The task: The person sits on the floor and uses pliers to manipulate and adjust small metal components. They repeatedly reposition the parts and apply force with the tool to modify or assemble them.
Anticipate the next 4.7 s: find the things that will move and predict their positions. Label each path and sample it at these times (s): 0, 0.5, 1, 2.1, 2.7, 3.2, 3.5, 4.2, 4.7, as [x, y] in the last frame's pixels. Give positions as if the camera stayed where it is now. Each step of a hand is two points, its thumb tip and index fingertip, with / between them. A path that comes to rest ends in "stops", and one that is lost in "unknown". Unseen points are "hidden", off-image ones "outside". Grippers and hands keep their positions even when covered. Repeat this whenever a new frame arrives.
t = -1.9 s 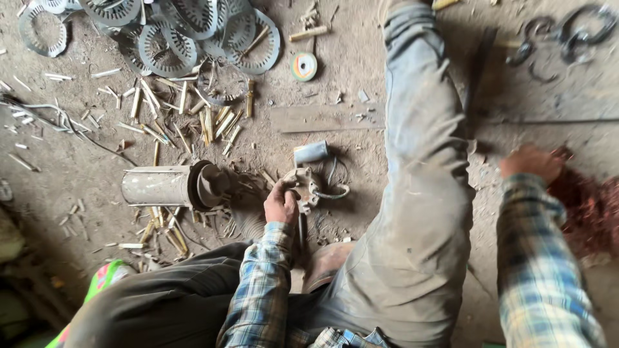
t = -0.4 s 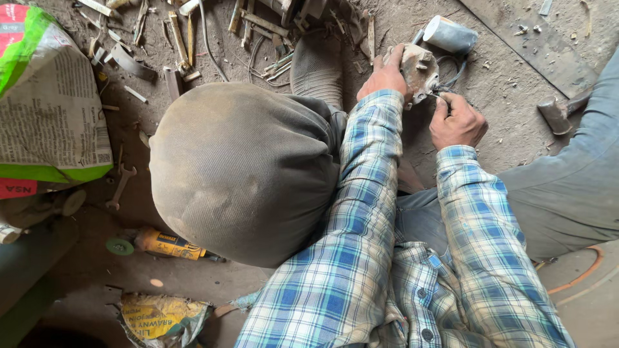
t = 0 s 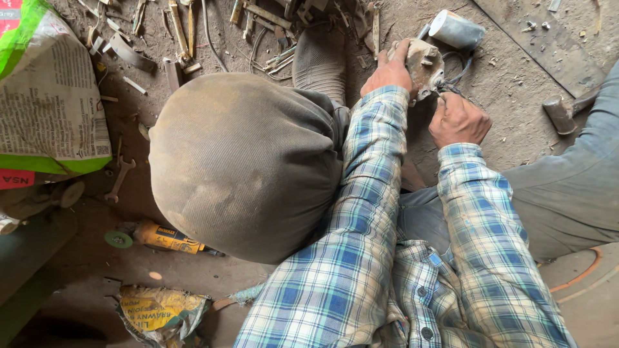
round metal motor end cover: [423, 68] [422, 62] [422, 64] [434, 86] [417, 89] [426, 79] [419, 69] stops
left hand: [396, 72]/[404, 37] [406, 80]/[403, 35] [394, 66]/[404, 35] [418, 60]/[412, 35] [472, 115]/[502, 92] [406, 41]/[398, 21] [394, 53]/[381, 38] [404, 54]/[390, 43] [404, 56]/[394, 47]
right hand: [441, 98]/[443, 98] [439, 91]/[441, 97] [438, 97]/[436, 101] [443, 136]/[456, 116] [474, 113]/[477, 112] [452, 103]/[454, 102] [449, 95]/[452, 94] [449, 92]/[451, 93] [457, 95]/[451, 103]

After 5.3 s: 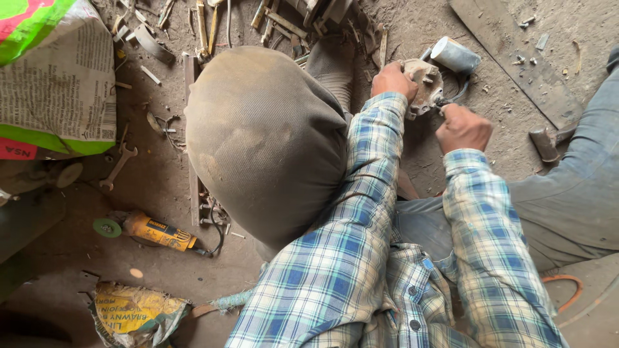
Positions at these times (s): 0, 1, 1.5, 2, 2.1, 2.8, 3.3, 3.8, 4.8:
round metal motor end cover: [421, 86] [422, 88] [430, 88] [438, 95] [433, 91] [450, 92] [448, 89] [452, 96] [476, 83]
small metal wrench: [442, 109] [443, 114] [446, 117] hidden hidden hidden hidden [462, 128] [491, 100]
left hand: [410, 75]/[402, 69] [409, 71]/[399, 64] [425, 81]/[423, 49] [438, 107]/[463, 95] [432, 108]/[452, 90] [453, 120]/[465, 111] [461, 118]/[468, 104] [433, 135]/[461, 63] [459, 115]/[496, 34]
right hand: [457, 114]/[447, 125] [442, 113]/[443, 119] [443, 113]/[444, 118] [447, 115]/[449, 115] [447, 117]/[445, 115] [456, 122]/[456, 120] [467, 123]/[468, 114] [452, 132]/[456, 135] [494, 101]/[491, 99]

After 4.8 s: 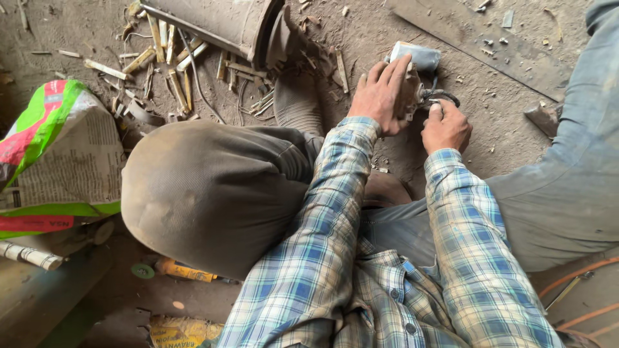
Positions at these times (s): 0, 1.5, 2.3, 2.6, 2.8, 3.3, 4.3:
round metal motor end cover: [406, 95] [407, 90] [417, 88] [418, 83] [420, 84] [422, 76] [428, 65]
left hand: [401, 126]/[405, 50] [400, 121]/[416, 45] [408, 113]/[421, 50] [411, 101]/[429, 41] [420, 105]/[433, 43] [426, 91]/[436, 34] [429, 80]/[445, 23]
right hand: [434, 105]/[433, 102] [428, 94]/[424, 98] [432, 94]/[427, 101] [443, 75]/[439, 75] [445, 72]/[441, 79] [441, 66]/[437, 80] [439, 67]/[434, 83]

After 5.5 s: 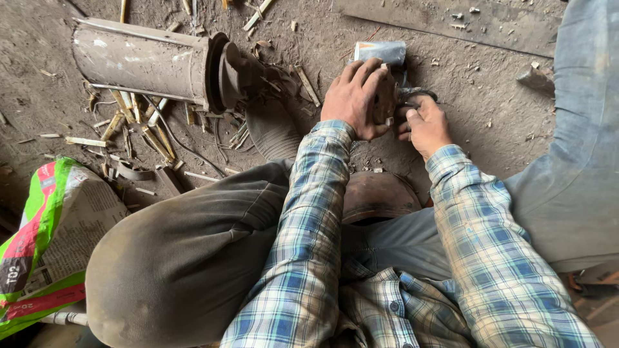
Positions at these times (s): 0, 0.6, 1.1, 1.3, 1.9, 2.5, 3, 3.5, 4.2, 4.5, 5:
round metal motor end cover: [384, 97] [381, 98] [378, 101] [367, 106] [375, 107] stops
small metal wrench: [408, 108] [409, 104] [407, 105] [397, 114] [391, 140] hidden hidden [406, 123] [408, 121] [413, 116] [419, 127]
steel-headed hammer: [537, 80] [537, 80] [537, 80] [537, 80] [537, 80] [537, 80] [537, 80] [537, 80] [504, 130] [452, 133] [432, 102]
left hand: [382, 127]/[383, 66] [382, 129]/[382, 63] [378, 133]/[377, 69] [367, 141]/[361, 81] [372, 155]/[358, 140] [389, 149]/[383, 144] [392, 138]/[389, 137] [413, 126]/[411, 127] [415, 126]/[416, 126] [418, 121]/[418, 119] [417, 121]/[424, 122]
right hand: [410, 108]/[407, 101] [410, 106]/[410, 107] [407, 108]/[412, 107] [396, 116]/[401, 115] [390, 142]/[396, 138] [394, 137]/[398, 143] [481, 204]/[481, 190] [477, 139]/[483, 132] [481, 150]/[485, 141] [462, 149]/[465, 140] [447, 127]/[451, 118]

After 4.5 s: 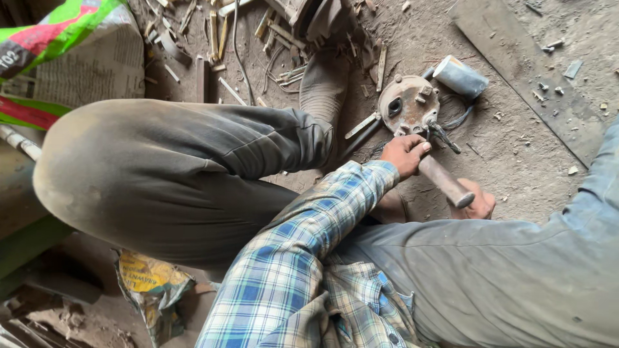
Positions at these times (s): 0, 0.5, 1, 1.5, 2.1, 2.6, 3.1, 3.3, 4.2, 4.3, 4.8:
round metal motor end cover: [408, 104] [408, 104] [408, 104] [408, 104] [408, 104] [408, 104] [400, 96] [402, 91] [437, 55] [437, 47] [407, 69]
small metal wrench: [427, 138] [425, 152] [425, 148] [424, 144] [424, 138] [418, 135] [418, 135] [418, 135] [421, 118] [422, 116] [424, 104]
steel-headed hammer: [446, 181] [446, 145] [444, 155] [445, 133] [449, 133] [485, 194] [462, 194] stops
left hand: [428, 145]/[428, 144] [427, 146]/[432, 151] [423, 148]/[432, 148] [425, 140]/[429, 144] [428, 134]/[432, 143] [411, 136]/[406, 132] [400, 99]/[376, 68] [406, 95]/[384, 55] [444, 68]/[421, 25] [439, 54]/[423, 25] [410, 63]/[390, 33]
right hand: [452, 182]/[459, 177] [451, 157]/[459, 151] [447, 157]/[456, 148] [455, 149]/[463, 140] [459, 152]/[468, 143] [497, 224]/[500, 217] [566, 314]/[596, 299] [434, 149]/[440, 138] [443, 124]/[439, 114] [446, 117]/[444, 109] [417, 112]/[426, 105]

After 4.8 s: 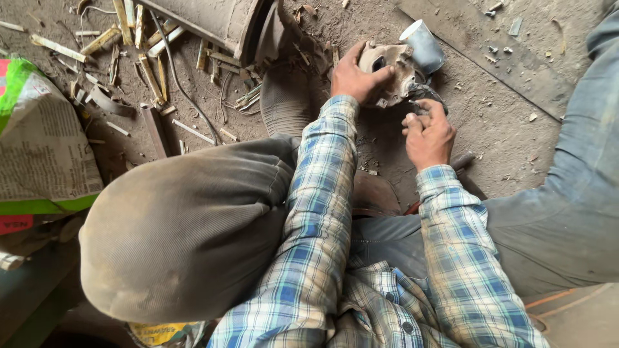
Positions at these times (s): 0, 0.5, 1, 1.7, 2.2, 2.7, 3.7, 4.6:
round metal motor end cover: [389, 73] [400, 64] [458, 69] [426, 102] [392, 85] [386, 82] [374, 82] [382, 77]
grey cylindrical capacitor with cable: [423, 46] [423, 46] [390, 38] [435, 18] stops
small metal wrench: [416, 107] [488, 113] [578, 149] [518, 177] [451, 117] [435, 98] [413, 98] [418, 97]
left hand: [393, 70]/[362, 40] [408, 82]/[381, 36] [466, 96]/[496, 79] [421, 120]/[404, 95] [388, 94]/[372, 72] [385, 88]/[368, 72] [385, 92]/[346, 73] [393, 83]/[355, 64]
right hand: [411, 115]/[417, 107] [484, 107]/[483, 107] [578, 145]/[553, 147] [513, 182]/[521, 173] [446, 116]/[455, 112] [430, 99]/[437, 94] [415, 101]/[417, 99] [418, 98]/[421, 99]

